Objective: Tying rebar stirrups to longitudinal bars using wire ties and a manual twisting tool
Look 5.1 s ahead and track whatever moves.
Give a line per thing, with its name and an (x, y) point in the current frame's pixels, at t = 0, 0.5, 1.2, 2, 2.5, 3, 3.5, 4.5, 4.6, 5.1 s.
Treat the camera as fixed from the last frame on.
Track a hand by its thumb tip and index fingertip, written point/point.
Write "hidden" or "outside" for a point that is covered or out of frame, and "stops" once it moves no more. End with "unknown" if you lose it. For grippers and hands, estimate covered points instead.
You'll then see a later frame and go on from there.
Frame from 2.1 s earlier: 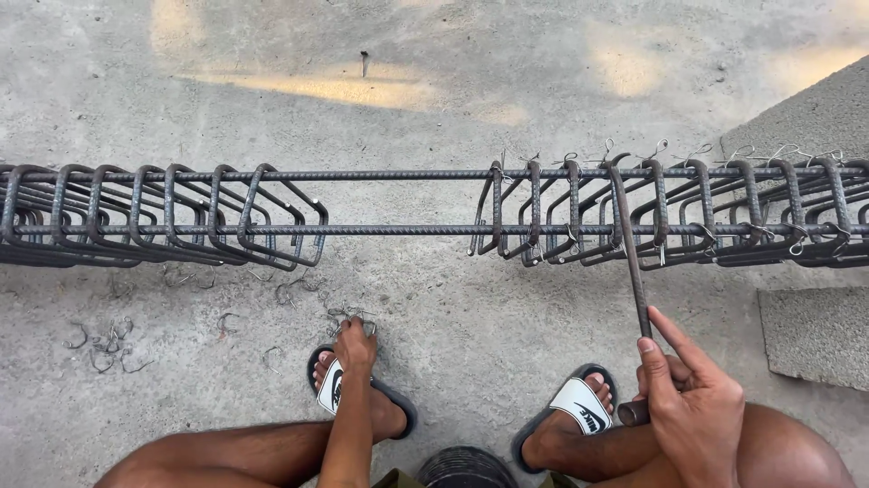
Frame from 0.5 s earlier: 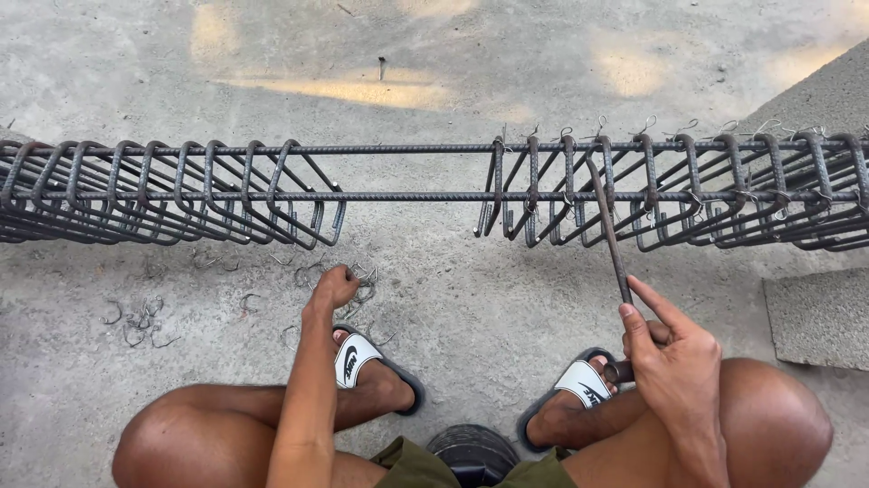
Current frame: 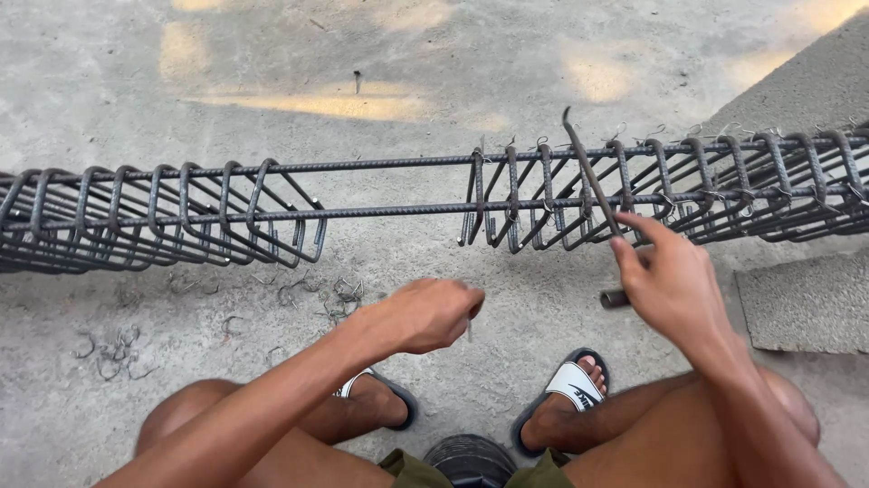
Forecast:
hooked metal twisting tool with T-handle: (606, 206) (564, 183) (568, 177) (579, 168) stops
thin tie wire: (470, 325) (491, 171) (528, 200) (561, 198) (566, 223) (561, 269) (562, 257) (561, 279) (556, 282) (542, 274)
left hand: (459, 307)/(458, 321) (477, 177)/(484, 171) (505, 199)/(515, 196) (551, 185)/(557, 211) (556, 185)/(547, 224) (555, 237)/(514, 259) (566, 240)/(521, 265) (545, 273)/(514, 295) (546, 274)/(514, 295) (535, 264)/(501, 280)
right hand: (617, 247)/(620, 213) (569, 249)/(575, 205) (580, 241)/(579, 209) (573, 201)/(569, 195) (581, 211)/(551, 253) (563, 250)/(588, 299) (564, 257)/(581, 311) (558, 271)/(578, 320) (552, 275)/(566, 321) (544, 291)/(553, 302)

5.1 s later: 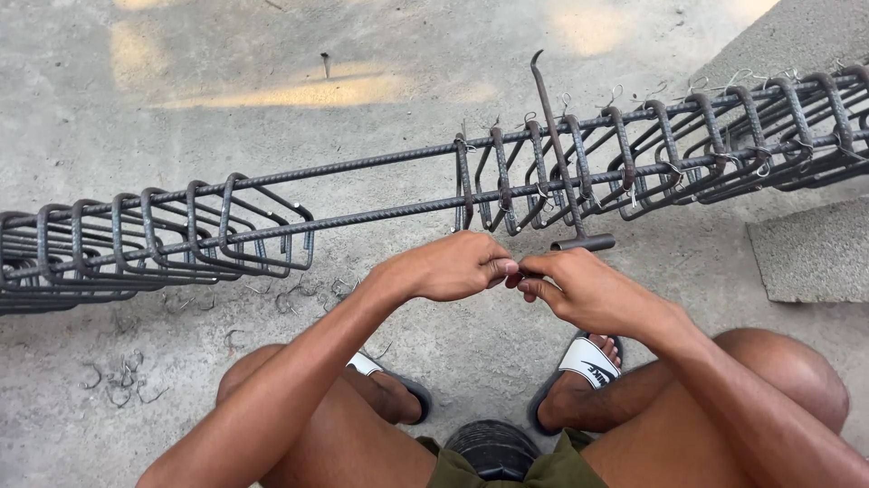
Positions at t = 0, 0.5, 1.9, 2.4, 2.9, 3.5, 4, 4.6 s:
thin tie wire: (521, 274) (514, 280) (504, 251) (516, 243) (508, 247) (519, 270) (521, 262) (515, 225)
left hand: (512, 265)/(477, 287) (499, 278)/(462, 291) (486, 241)/(460, 278) (505, 239)/(477, 261) (488, 234)/(486, 278) (503, 268)/(475, 286) (505, 260)/(481, 290) (476, 209)/(470, 211)
right hand: (526, 289)/(537, 300) (536, 292)/(538, 297) (520, 256)/(528, 245) (528, 229)/(539, 224) (531, 236)/(539, 231) (545, 245)/(544, 242) (543, 250)/(550, 238) (549, 228)/(557, 228)

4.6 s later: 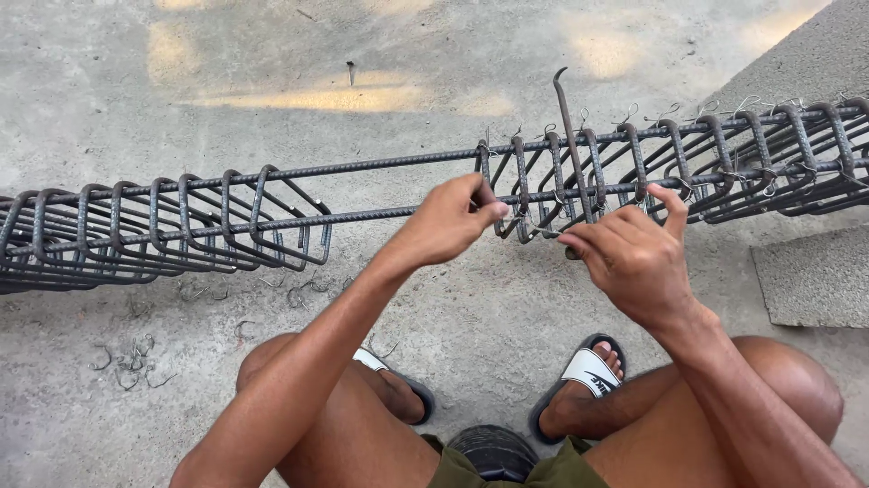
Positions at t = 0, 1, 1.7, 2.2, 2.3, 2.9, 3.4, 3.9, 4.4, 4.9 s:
thin tie wire: (535, 228) (544, 224) (535, 212) (546, 198) (543, 197) (545, 181) (568, 198) (558, 196) (542, 250) (520, 283)
left hand: (499, 211)/(492, 213) (534, 213)/(530, 220) (522, 184)/(502, 212) (521, 173)/(508, 209) (514, 168)/(511, 204) (517, 141)/(494, 181) (496, 163)/(471, 155) (496, 170)/(477, 153) (486, 154)/(469, 132) (440, 211)/(433, 220)
right hand: (568, 233)/(575, 233) (548, 223)/(556, 275) (554, 226)/(559, 225) (565, 201)/(578, 219) (569, 196)/(579, 210) (588, 198)/(589, 190) (593, 227)/(590, 220) (591, 225)/(584, 218) (555, 274)/(552, 272) (524, 298)/(518, 301)

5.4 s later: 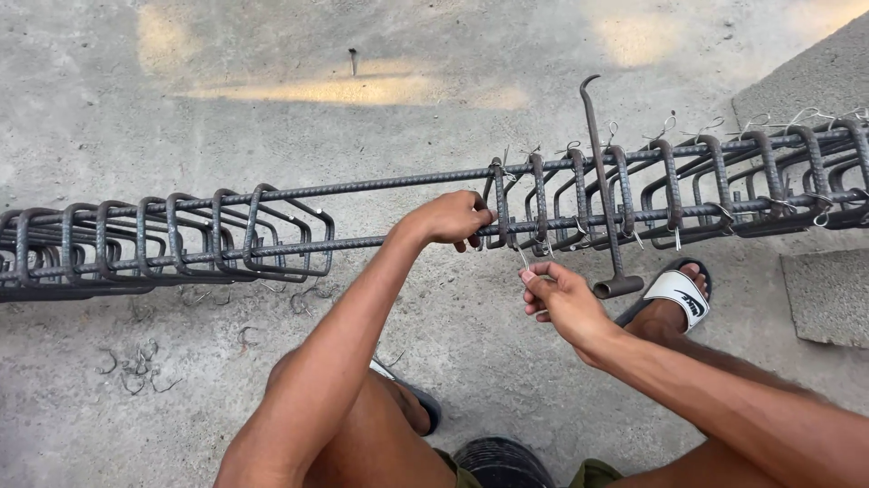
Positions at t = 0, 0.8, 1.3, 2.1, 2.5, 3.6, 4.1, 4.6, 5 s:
thin tie wire: (525, 266) (526, 241) (530, 238) (529, 235) (532, 234) (525, 236) (531, 230) (551, 216) (541, 209)
left hand: (489, 217)/(484, 222) (477, 189)/(477, 203) (486, 182)/(477, 200) (490, 185)/(478, 199) (508, 192)/(484, 205) (526, 249)/(505, 220) (533, 231)/(505, 226) (531, 227)/(517, 227) (534, 208)/(500, 221)
right hand: (527, 275)/(521, 275) (534, 242)/(520, 253) (536, 238)/(529, 258) (538, 236)/(530, 256) (543, 231)/(536, 252) (528, 218)/(527, 239) (528, 217)/(534, 257) (573, 235)/(565, 235) (626, 219)/(638, 216)

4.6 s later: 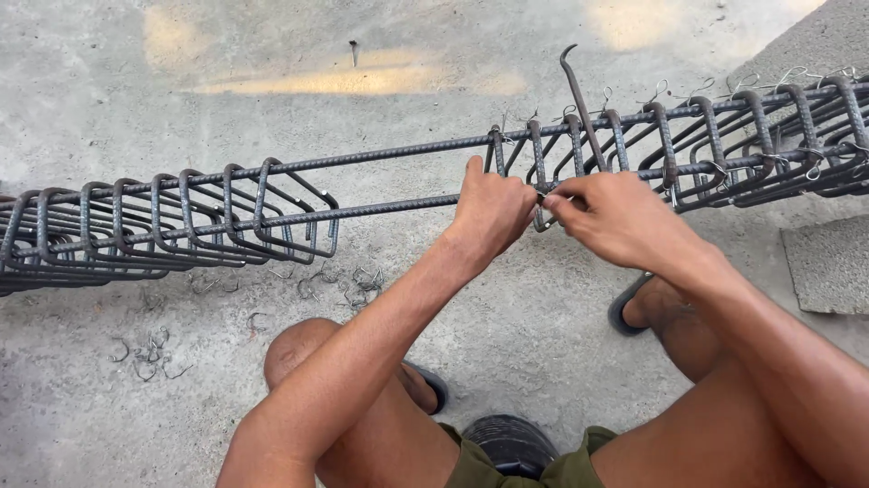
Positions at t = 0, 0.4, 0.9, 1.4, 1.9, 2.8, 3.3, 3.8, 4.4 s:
hooked metal twisting tool with T-handle: (595, 145) (592, 146) (593, 145) (597, 143) (633, 153) (604, 267) (570, 275) (559, 277) (563, 278)
thin tie wire: (542, 195) (531, 189) (525, 188) (515, 185) (515, 185) (519, 192) (515, 191) (513, 188) (512, 179)
left hand: (524, 209)/(510, 210) (524, 189)/(491, 203) (513, 181)/(497, 203) (509, 182)/(490, 191) (510, 174)/(493, 184) (517, 181)/(507, 176) (513, 175)/(518, 169) (520, 175)/(514, 164) (512, 170)/(507, 163)
right hand: (560, 209)/(555, 211) (615, 193)/(628, 191) (607, 210)/(634, 193) (606, 220)/(623, 167) (640, 204)/(658, 170) (659, 339)/(647, 278) (624, 353)/(609, 299) (593, 356)/(592, 306) (619, 371)/(584, 320)

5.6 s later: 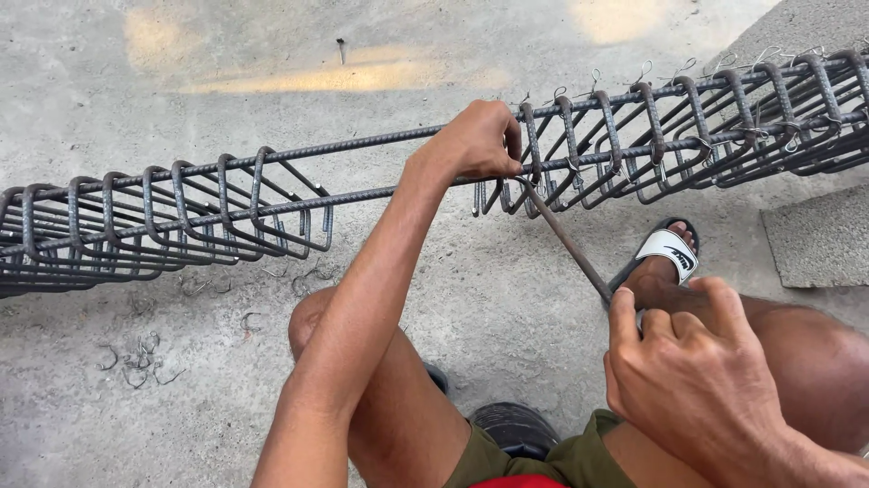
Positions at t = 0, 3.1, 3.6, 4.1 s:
left hand: (516, 175)/(517, 164) (486, 216)/(483, 216) (491, 210)/(486, 210) (497, 202)/(490, 199)

